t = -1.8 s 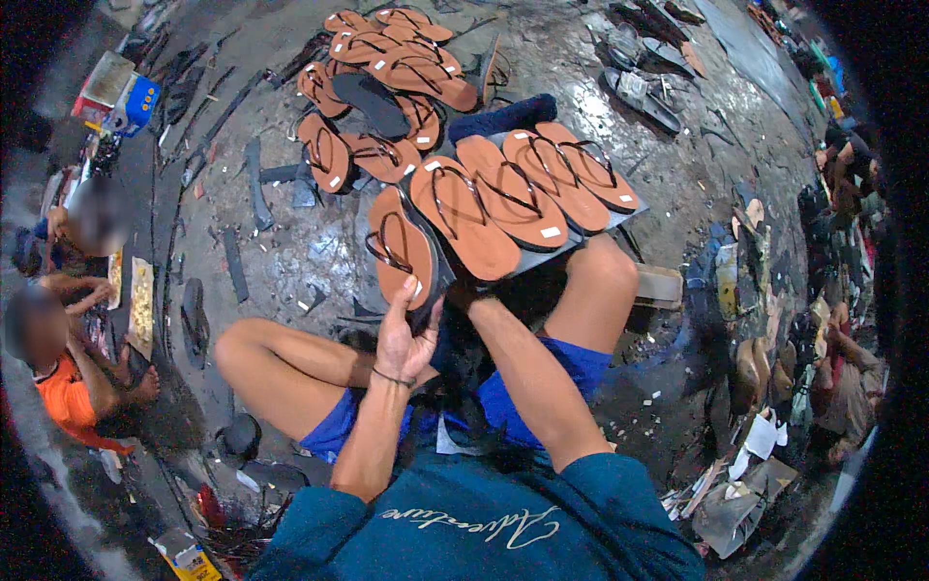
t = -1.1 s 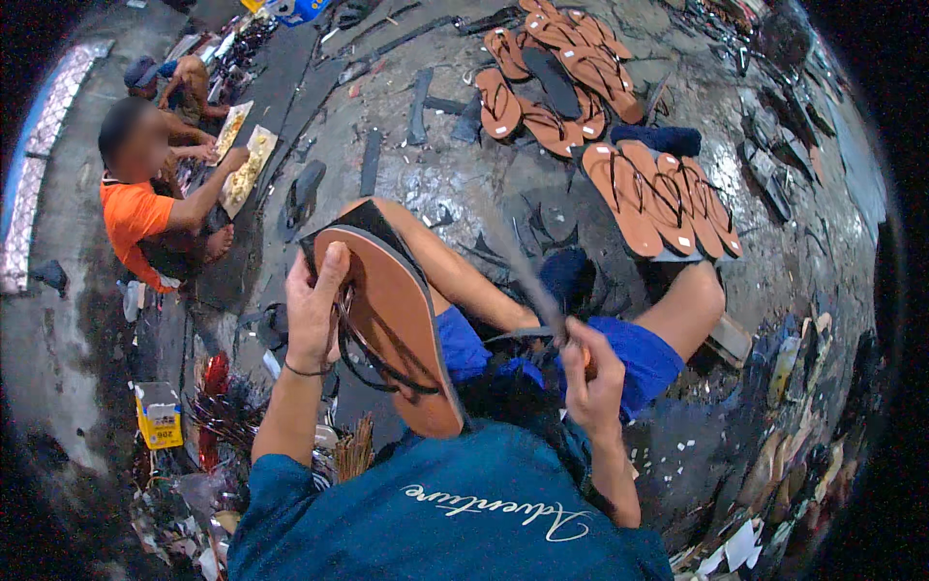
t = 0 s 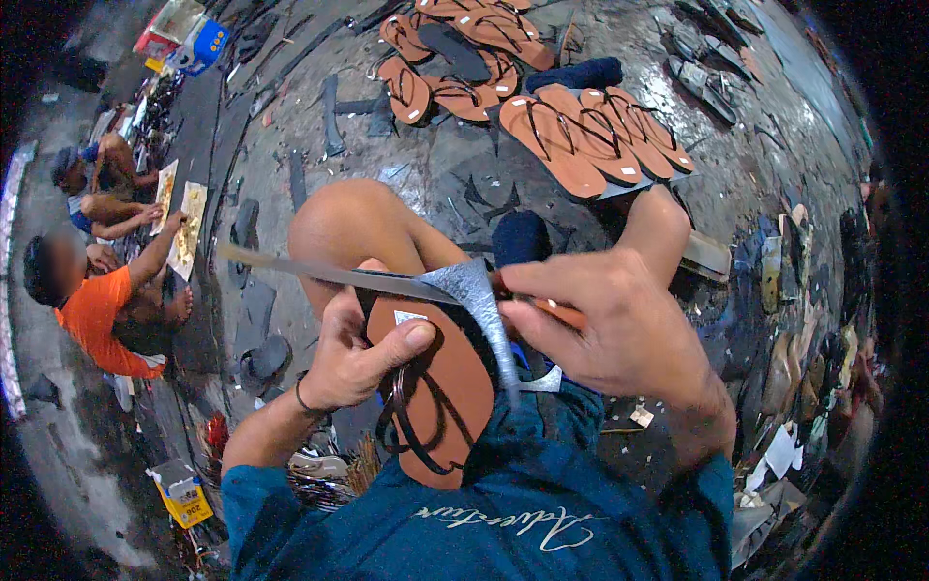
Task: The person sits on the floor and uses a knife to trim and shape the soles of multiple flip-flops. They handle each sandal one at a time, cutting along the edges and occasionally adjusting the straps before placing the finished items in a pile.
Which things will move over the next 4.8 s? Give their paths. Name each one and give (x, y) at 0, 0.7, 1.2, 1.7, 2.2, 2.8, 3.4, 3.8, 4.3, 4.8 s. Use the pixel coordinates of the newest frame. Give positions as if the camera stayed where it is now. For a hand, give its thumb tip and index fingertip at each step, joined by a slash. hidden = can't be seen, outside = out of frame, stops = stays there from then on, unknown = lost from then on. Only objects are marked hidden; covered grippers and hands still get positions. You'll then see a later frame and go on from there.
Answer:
long knife with orange handle: (414, 288) (529, 274) (487, 319) (464, 342) (388, 232) (438, 245) (456, 322) (412, 309) (403, 150) (499, 322)
tan flip-flop with dark straps: (436, 381) (394, 231) (393, 279) (377, 288) (380, 284) (409, 322) (389, 376) (422, 386) (371, 261) (388, 261)
left hand: (426, 333)/(417, 299) (435, 236)/(443, 222) (439, 330)/(439, 308) (383, 327)/(397, 318) (384, 332)/(402, 323) (375, 256)/(369, 238) (374, 301)/(378, 278) (441, 347)/(442, 317) (464, 444)/(482, 385) (405, 266)/(426, 245)
right hand: (509, 316)/(509, 282) (570, 353)/(584, 328) (532, 377)/(540, 352) (503, 382)/(511, 356) (431, 266)/(431, 241) (445, 246)/(451, 226) (542, 365)/(542, 324) (516, 331)/(508, 304) (513, 285)/(488, 238) (546, 382)/(563, 354)

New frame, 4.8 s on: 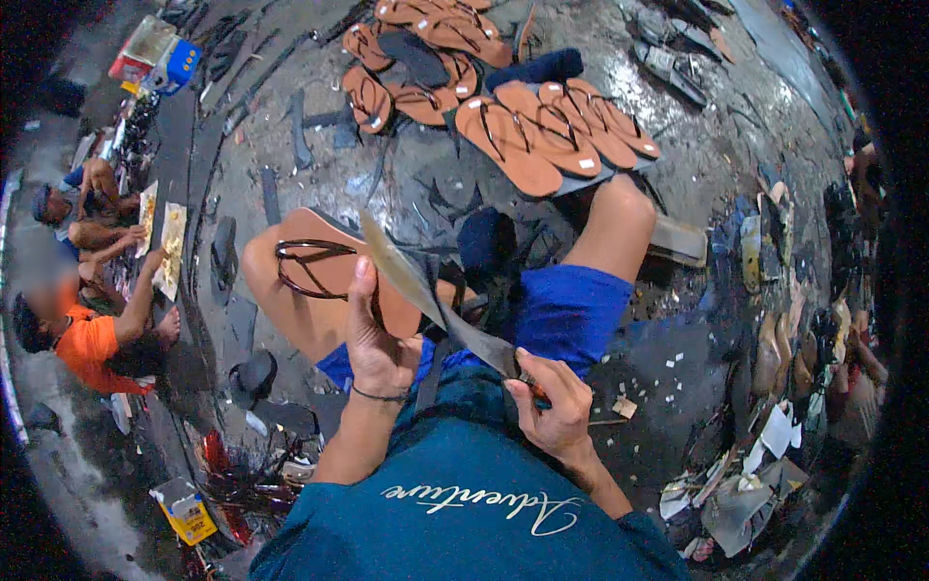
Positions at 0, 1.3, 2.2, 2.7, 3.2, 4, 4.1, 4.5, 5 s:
long knife with orange handle: (457, 325) (298, 153) (573, 226) (505, 190) (504, 196) (454, 130) (449, 123) (425, 313) (348, 250)
tan flip-flop with dark straps: (348, 273) (353, 318) (410, 50) stops
tan flip-flop with dark straps: (507, 147) (507, 147) (498, 135) (470, 120) (480, 134) (475, 164) (443, 169) (347, 263) (338, 276)
left hand: (357, 278)/(378, 256) (356, 331)/(380, 328) (516, 152)/(531, 156) (468, 137)/(474, 148) (482, 156)/(490, 167) (468, 197)/(482, 199) (442, 220)/(451, 211) (348, 291)/(375, 289) (346, 302)/(379, 311)
right hand: (509, 382)/(524, 353) (328, 200)/(316, 223) (555, 286)/(555, 272) (507, 251)/(517, 252) (503, 214)/(511, 234) (475, 152)/(484, 157) (456, 140)/(465, 144) (481, 352)/(475, 326) (419, 296)/(418, 265)

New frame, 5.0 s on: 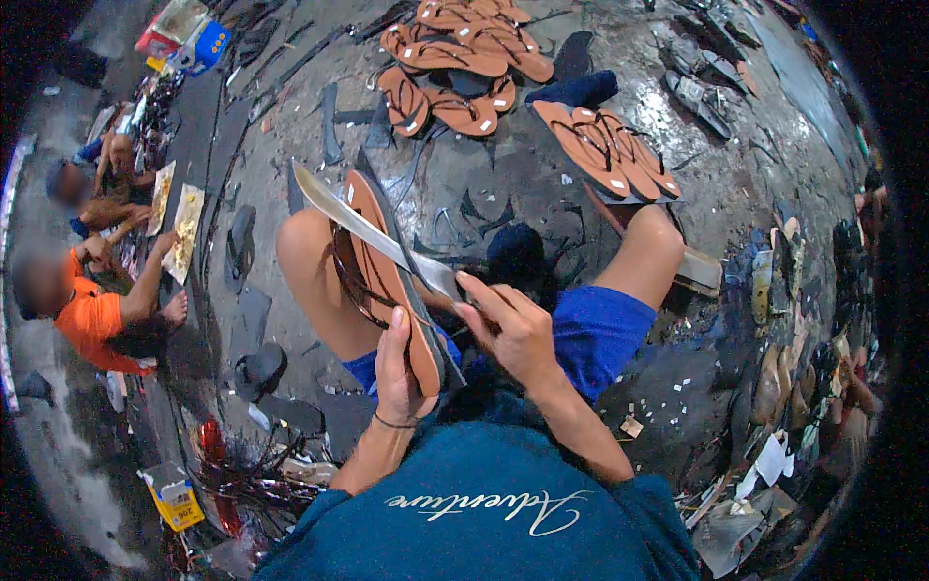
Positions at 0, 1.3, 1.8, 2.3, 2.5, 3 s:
long knife with orange handle: (395, 253) (483, 223) (526, 195) (661, 224) (710, 273) (670, 264)
tan flip-flop with dark straps: (389, 279) (486, 354) (502, 345) (510, 344) (506, 332) (507, 317)
left hand: (389, 306)/(420, 317) (419, 257)/(420, 248) (431, 233)/(419, 222) (452, 226)/(451, 230) (462, 224)/(454, 224) (465, 236)/(465, 224)
right hand: (462, 305)/(465, 275) (474, 295)/(489, 271) (494, 294)/(495, 274) (668, 256)/(641, 244) (710, 290)/(695, 277) (659, 282)/(653, 285)

